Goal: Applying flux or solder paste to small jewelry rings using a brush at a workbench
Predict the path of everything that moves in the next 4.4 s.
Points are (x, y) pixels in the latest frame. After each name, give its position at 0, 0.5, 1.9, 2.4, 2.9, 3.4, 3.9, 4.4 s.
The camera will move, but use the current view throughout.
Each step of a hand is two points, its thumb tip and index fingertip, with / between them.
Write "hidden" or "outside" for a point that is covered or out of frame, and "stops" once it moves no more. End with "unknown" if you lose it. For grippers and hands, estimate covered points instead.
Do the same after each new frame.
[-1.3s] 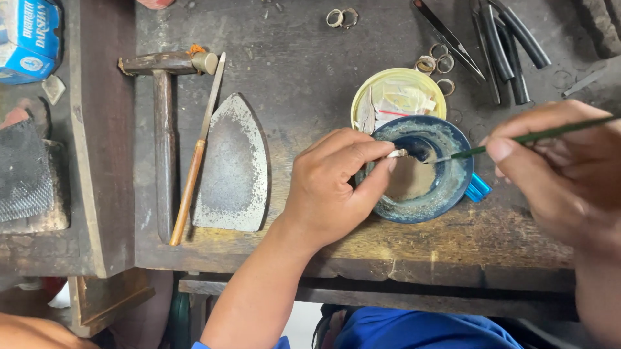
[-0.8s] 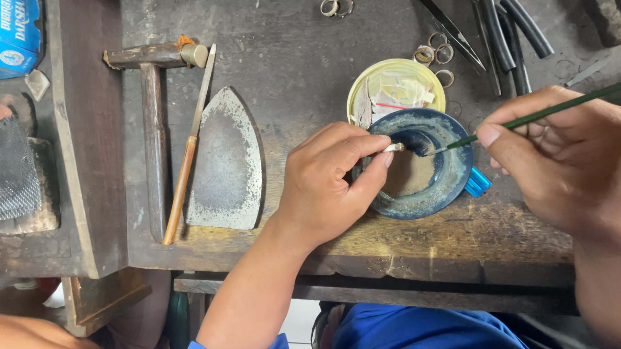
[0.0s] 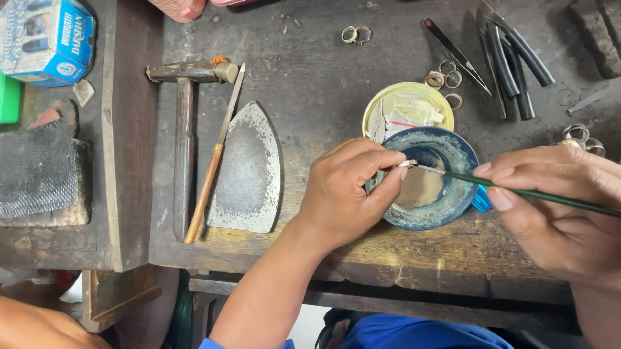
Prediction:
thin green-handled brush: (519, 191) (519, 193) (528, 160) (530, 141) (533, 142) (539, 192) (533, 192) (532, 198)
right hand: (494, 182)/(500, 180) (496, 185)/(500, 182) (480, 166)/(480, 166) (486, 146)/(485, 147) (497, 146)/(495, 147) (518, 190)/(526, 181) (507, 188)/(513, 179) (509, 194)/(511, 186)

